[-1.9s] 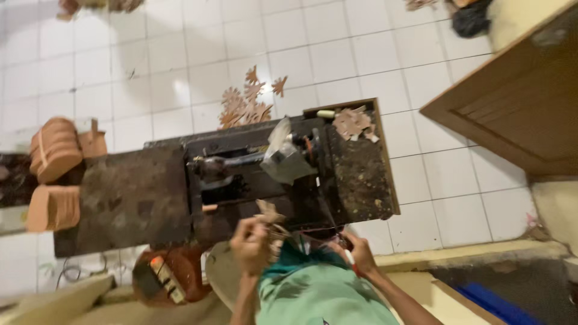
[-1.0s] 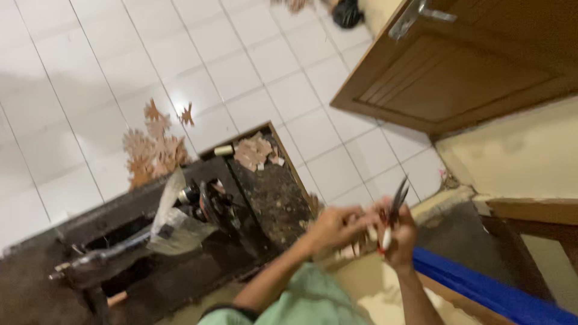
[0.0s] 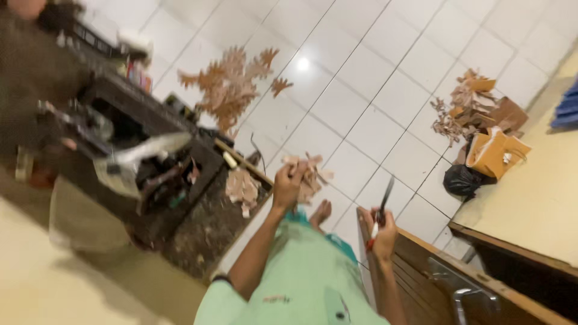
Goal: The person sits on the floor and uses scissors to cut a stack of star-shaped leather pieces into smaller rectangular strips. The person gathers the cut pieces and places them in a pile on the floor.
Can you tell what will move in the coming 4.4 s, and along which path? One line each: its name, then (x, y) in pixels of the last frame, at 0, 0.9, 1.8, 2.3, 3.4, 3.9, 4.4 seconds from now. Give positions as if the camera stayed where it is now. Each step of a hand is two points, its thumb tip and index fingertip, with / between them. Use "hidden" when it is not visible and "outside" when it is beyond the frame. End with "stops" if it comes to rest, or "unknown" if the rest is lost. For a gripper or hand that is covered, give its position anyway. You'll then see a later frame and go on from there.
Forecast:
red-handled scissors: (379, 217) (329, 95) (299, 89) stops
bundle of folded leather pieces: (307, 176) (298, 114) (292, 125) stops
thick stack of star-shaped leather pieces: hidden hidden hidden hidden (292, 76) (287, 70) (274, 80)
brown star-shaped leather piece: (281, 87) (281, 87) (277, 93) (285, 107) hidden hidden hidden
pale star-shaped leather piece: hidden (258, 69) (258, 69) (260, 74) (286, 70) hidden hidden
brown star-shaped leather piece: (268, 57) (268, 57) (268, 57) (268, 57) (270, 64) (277, 68) hidden
left hand: (306, 161)/(307, 165) (295, 100)/(297, 108) (262, 84)/(254, 77) (259, 84)/(256, 81) (268, 69)/(266, 67) (275, 72)/(274, 73) (272, 82)/(270, 78)
right hand: (366, 209)/(373, 208) (328, 97)/(333, 93) (278, 97)/(277, 82) (287, 116)/(281, 99) (294, 73)/(290, 74) (286, 69)/(286, 61) (274, 73)/(269, 77)

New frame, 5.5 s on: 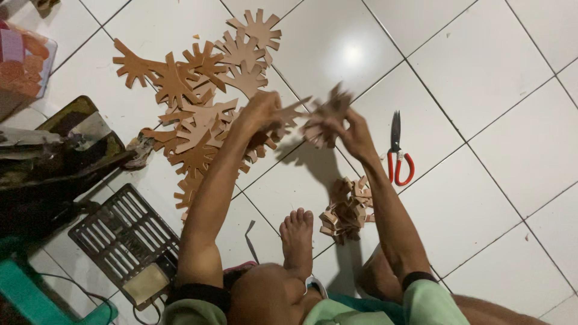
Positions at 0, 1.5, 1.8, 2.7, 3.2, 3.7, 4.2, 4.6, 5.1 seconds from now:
thick stack of star-shaped leather pieces: (329, 117) (346, 121) (338, 116) (370, 95) (363, 104) (329, 124) (355, 139) (400, 139) (413, 83)
left hand: (283, 116)/(284, 110) (319, 111)/(321, 105) (316, 106)/(315, 109) (248, 94)/(232, 70) (259, 93)/(241, 74) (304, 90)/(293, 82) (329, 150)/(331, 142) (350, 208)/(357, 189) (293, 210)/(297, 190)
right hand: (324, 119)/(322, 110) (353, 111)/(340, 112) (343, 103)/(334, 115) (372, 90)/(363, 91) (366, 96)/(354, 94) (332, 111)/(319, 109) (362, 123)/(349, 121) (403, 132)/(399, 124) (412, 80)/(412, 91)

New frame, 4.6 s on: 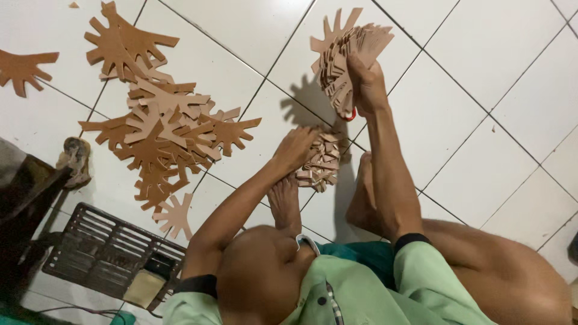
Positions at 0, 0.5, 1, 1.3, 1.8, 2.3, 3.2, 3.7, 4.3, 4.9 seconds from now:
thick stack of star-shaped leather pieces: (350, 61) outside outside outside (391, 51) (374, 82) (380, 118) (352, 115) (290, 99) (253, 98)
left hand: (321, 151)/(323, 130) (265, 171)/(261, 150) (263, 164)/(260, 141) (261, 159)/(258, 136) (343, 57)/(334, 41) (363, 83)/(363, 68) (324, 138)/(309, 107) (223, 124)/(188, 74) (208, 88)/(198, 78) (257, 94)/(255, 72)
right hand: (351, 53)/(346, 44) outside outside outside (397, 52)/(384, 32) (387, 78)/(367, 65) (383, 111)/(373, 103) (346, 102)/(349, 117) (284, 104)/(285, 95) (247, 98)/(254, 74)

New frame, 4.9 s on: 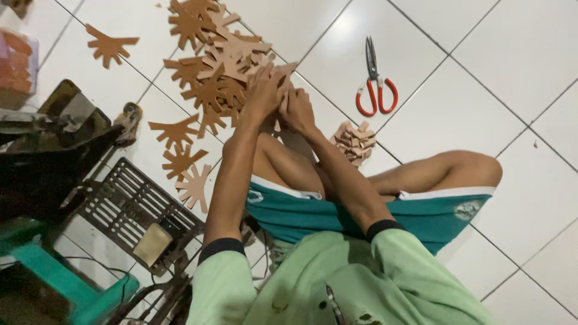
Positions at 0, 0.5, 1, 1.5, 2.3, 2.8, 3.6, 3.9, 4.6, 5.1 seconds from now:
thick stack of star-shaped leather pieces: (282, 90) (278, 101) (290, 96) (375, 88) (396, 86) (354, 109) (340, 95) (323, 96) (349, 97) (371, 104)
left hand: (285, 86)/(286, 67) (234, 84)/(226, 70) (257, 59)/(260, 54) (311, 87)/(309, 72) (317, 113)/(323, 103) (258, 98)/(227, 48) (236, 72)/(236, 71) (279, 85)/(278, 79) (289, 85)/(290, 86) (288, 109)/(279, 86)
right hand: (276, 89)/(285, 71) (267, 99)/(285, 82) (289, 89)/(291, 80) (387, 77)/(377, 72) (401, 77)/(384, 82) (355, 93)/(342, 94) (346, 85)/(336, 80) (322, 91)/(321, 86) (349, 88)/(341, 95) (377, 83)/(358, 82)

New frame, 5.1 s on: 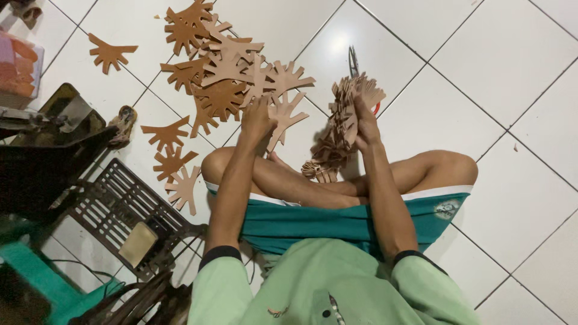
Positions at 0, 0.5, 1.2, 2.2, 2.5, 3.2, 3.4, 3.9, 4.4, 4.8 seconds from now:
thick stack of star-shaped leather pieces: (354, 108) (315, 126) (320, 104) (309, 106) (314, 100) (325, 106) (319, 114) (331, 119) (342, 109) (324, 111)
left hand: (277, 115)/(268, 93) (295, 116)/(286, 115) (277, 79)/(270, 71) (294, 86)/(301, 87) (263, 91)/(250, 81) (239, 111)/(212, 65) (233, 101)/(219, 79) (266, 94)/(260, 80) (281, 94)/(305, 101) (295, 90)/(307, 95)
right hand: (359, 89)/(342, 88) (310, 111)/(305, 110) (310, 94)/(312, 101) (308, 99)/(311, 79) (312, 105)/(312, 88) (311, 117)/(320, 105) (305, 124)/(313, 114) (326, 110)/(319, 107) (330, 104)/(327, 102) (312, 119)/(316, 110)

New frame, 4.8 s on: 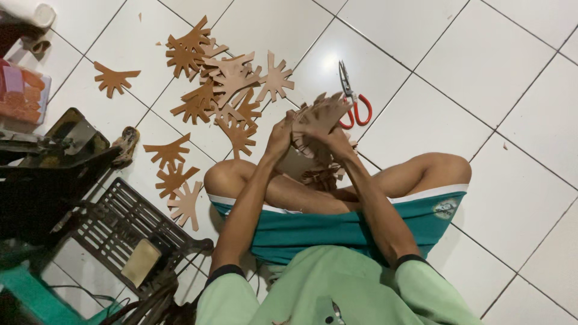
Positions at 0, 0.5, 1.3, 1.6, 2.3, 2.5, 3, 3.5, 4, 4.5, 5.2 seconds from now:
thick stack of star-shaped leather pieces: (319, 122) (309, 118) (312, 95) stops
thin stack of star-shaped leather pieces: hidden hidden (241, 122) (277, 114) (284, 113) (294, 118) (297, 131) (299, 117) (337, 116) (308, 125) (344, 104)
brown star-shaped leather piece: (167, 151) (167, 151) (167, 151) (167, 151) (167, 151) (164, 153) (180, 163) (229, 100) hidden hidden hidden
pale star-shaped leather piece: (185, 204) (185, 204) (185, 204) (185, 204) (185, 204) (185, 204) (185, 204) (185, 204) (185, 204) (201, 145) hidden
left hand: (290, 104)/(302, 109) (297, 98)/(285, 91) (262, 110)/(251, 105) (268, 111)/(268, 107) (278, 119)/(266, 108) (204, 170)/(166, 132) (198, 141)/(193, 140) (241, 98)/(243, 91) (203, 157)/(188, 141) (193, 123)/(185, 128) (251, 102)/(230, 98)
right hand: (308, 130)/(311, 122) (294, 125)/(307, 84) (315, 82)/(341, 70) (273, 121)/(276, 114) (286, 112)/(292, 123) (296, 115)/(296, 110) (294, 127)/(287, 123) (299, 106)/(299, 115) (334, 107)/(332, 96) (307, 120)/(304, 118) (344, 94)/(336, 91)

